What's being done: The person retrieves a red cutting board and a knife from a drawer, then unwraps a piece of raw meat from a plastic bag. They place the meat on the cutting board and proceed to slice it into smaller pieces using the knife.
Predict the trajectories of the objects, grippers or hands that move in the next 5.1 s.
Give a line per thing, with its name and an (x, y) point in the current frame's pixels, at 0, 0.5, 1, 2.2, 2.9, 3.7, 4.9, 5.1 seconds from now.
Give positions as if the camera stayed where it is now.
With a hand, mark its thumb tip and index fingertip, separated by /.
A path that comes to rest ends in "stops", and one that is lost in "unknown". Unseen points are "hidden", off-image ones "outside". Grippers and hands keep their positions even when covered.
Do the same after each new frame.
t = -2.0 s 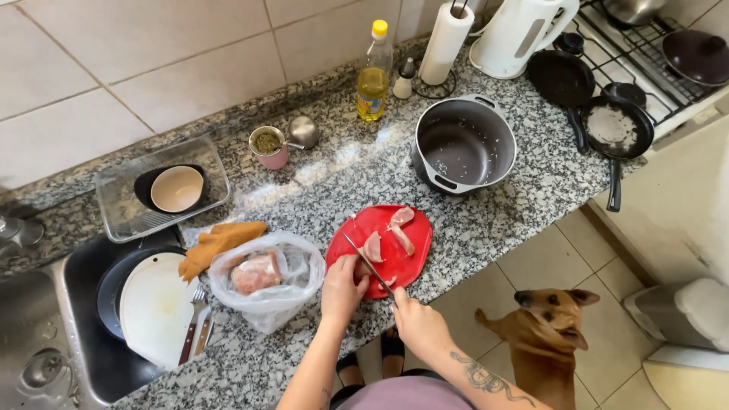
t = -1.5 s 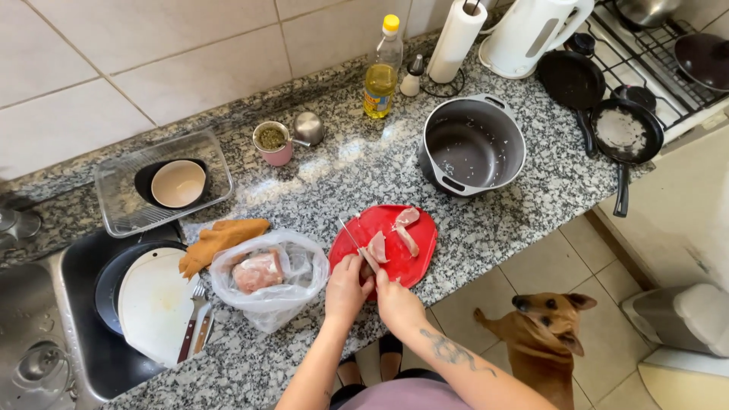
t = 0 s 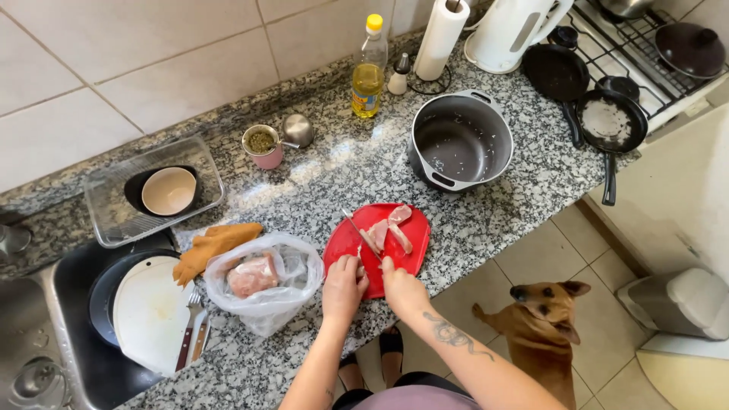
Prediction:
black-handled kitchen knife: (370, 244) (391, 236) (382, 269) (376, 270) (393, 257) (381, 271) (364, 248) (379, 271)
left hand: (362, 279)/(358, 269) (376, 273)/(367, 260) (373, 271)/(369, 262) (368, 271)/(365, 266) (354, 276)/(363, 265) (370, 268)/(368, 264) (369, 269)/(365, 267) (363, 263)/(360, 257)
right hand: (387, 279)/(392, 263) (402, 269)/(408, 256) (401, 306)/(406, 295) (399, 309)/(402, 303) (413, 298)/(420, 281) (399, 311)/(406, 300) (379, 280)/(381, 268) (400, 305)/(402, 293)

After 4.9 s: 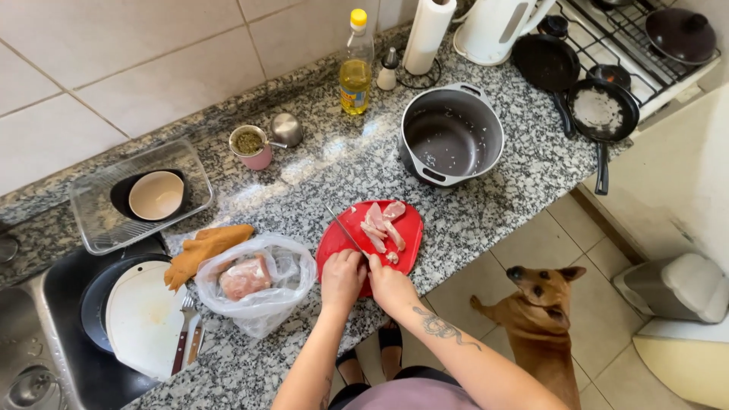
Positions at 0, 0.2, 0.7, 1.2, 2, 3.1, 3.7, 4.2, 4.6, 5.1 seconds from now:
black-handled kitchen knife: (357, 244) (372, 266) (391, 242) (382, 255) (380, 254) (378, 246) (359, 240) (368, 255) (352, 239) (376, 242)
piece of raw meat: (360, 263) (354, 259) (367, 238) (366, 250) (364, 248) (360, 249) (356, 249) (356, 253) (353, 252) (364, 245)
left hand: (361, 264)/(358, 262) (356, 259)/(352, 252) (365, 248)/(371, 241) (371, 251)/(361, 251) (365, 250)/(359, 247) (363, 249)/(355, 252) (358, 254)/(353, 252) (357, 255)/(349, 250) (354, 257)/(350, 258) (362, 259)/(354, 251)
right hand: (372, 274)/(375, 263) (394, 298)/(396, 287) (405, 277)/(411, 270) (405, 294)/(410, 282) (402, 290)/(405, 277) (396, 284)/(398, 270) (376, 276)/(380, 266) (387, 288)/(392, 276) (366, 272)/(368, 256) (393, 279)/(397, 262)

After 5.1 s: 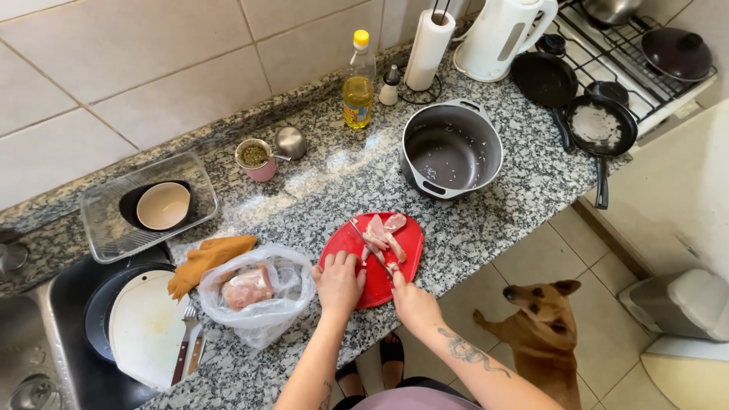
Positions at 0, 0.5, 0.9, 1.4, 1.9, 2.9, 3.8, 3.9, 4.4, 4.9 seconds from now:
black-handled kitchen knife: (376, 254) (375, 262) (376, 269) (444, 288) (444, 289) (425, 314) (379, 275) (387, 262) (389, 271) (383, 279)
piece of raw meat: (363, 256) (365, 260) (364, 260) (363, 259) (379, 273) (377, 248) (345, 280) (347, 283) (360, 278) (363, 270)
left hand: (362, 271)/(354, 263) (363, 268)/(359, 262) (368, 279)/(371, 262) (369, 265)/(366, 251) (375, 267)/(373, 259) (368, 246)/(373, 244) (346, 292)/(342, 291) (350, 294)/(345, 294) (361, 288)/(354, 280) (368, 270)/(360, 273)
right hand: (392, 291)/(396, 273) (393, 300)/(396, 280) (402, 293)/(395, 269) (474, 314)/(470, 301) (467, 315)/(464, 305) (447, 338)/(451, 330) (399, 303)/(400, 303) (407, 295)/(412, 299) (411, 306)/(416, 303) (407, 313)/(411, 305)

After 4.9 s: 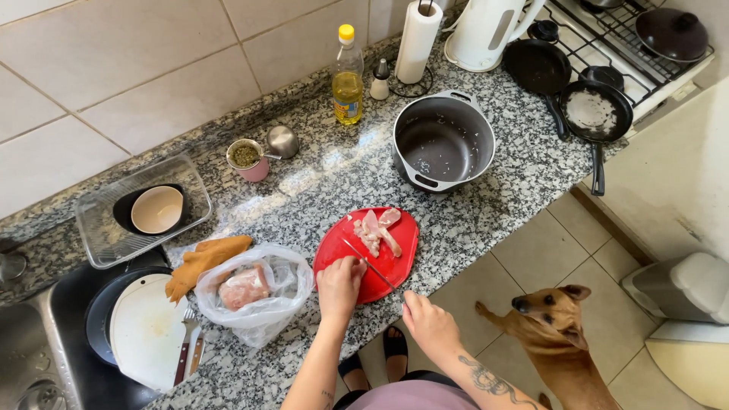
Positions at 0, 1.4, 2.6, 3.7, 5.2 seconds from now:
black-handled kitchen knife: (379, 274) (370, 261) (378, 248) (359, 251) (368, 255)
left hand: (363, 266)/(356, 269) (359, 263)/(352, 258) (365, 262)/(355, 252) stops
right hand: (404, 307)/(408, 299) (388, 294)/(395, 286) (399, 286)/(404, 270) (379, 278)/(383, 265) (390, 284)/(397, 274)

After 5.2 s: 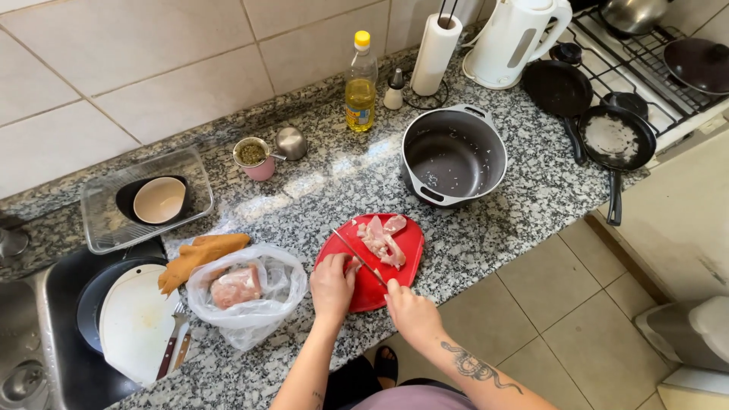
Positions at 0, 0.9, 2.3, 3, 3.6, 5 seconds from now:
black-handled kitchen knife: (366, 264) (382, 255) (386, 264) (353, 248) (373, 266) (360, 248)
left hand: (355, 264)/(348, 258) (350, 264)/(345, 255) (360, 281)/(351, 266) (357, 278)/(353, 263) (363, 268)/(357, 257) (361, 267)/(353, 259)
right hand: (386, 297)/(394, 287) (400, 293)/(405, 280) (404, 301)/(410, 291) (374, 284)/(376, 274) (392, 301)/(398, 289) (380, 283)/(383, 274)

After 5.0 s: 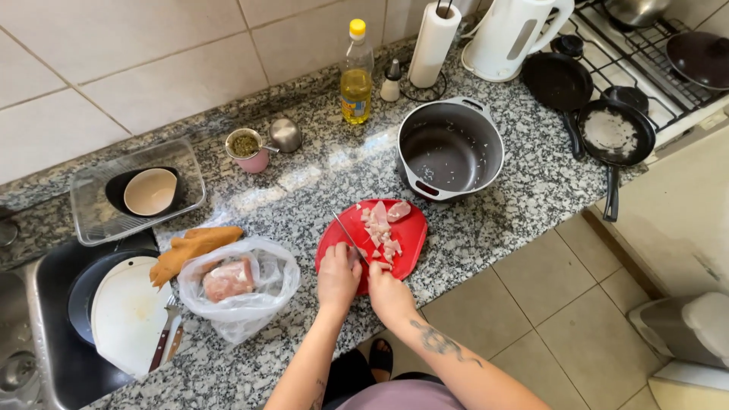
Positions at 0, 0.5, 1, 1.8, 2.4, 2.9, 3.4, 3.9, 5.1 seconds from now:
black-handled kitchen knife: (354, 244) (382, 245) (360, 242) (359, 247) (369, 245) (344, 238) (368, 248) (350, 249) (392, 258)
left hand: (355, 262)/(347, 255) (357, 264)/(351, 252) (359, 261)/(356, 246) (358, 262)/(353, 247) (354, 260)/(347, 249) (350, 260)/(344, 248) (350, 262)/(344, 250) (346, 260)/(342, 254) (366, 205)/(374, 199)
right hand: (374, 279)/(377, 270) (401, 279)/(404, 272) (377, 272)/(383, 261) (376, 274)/(382, 269) (382, 275)/(391, 263) (361, 270)/(367, 262) (382, 281)/(390, 271) (366, 278)/(371, 273) (410, 291)/(414, 283)

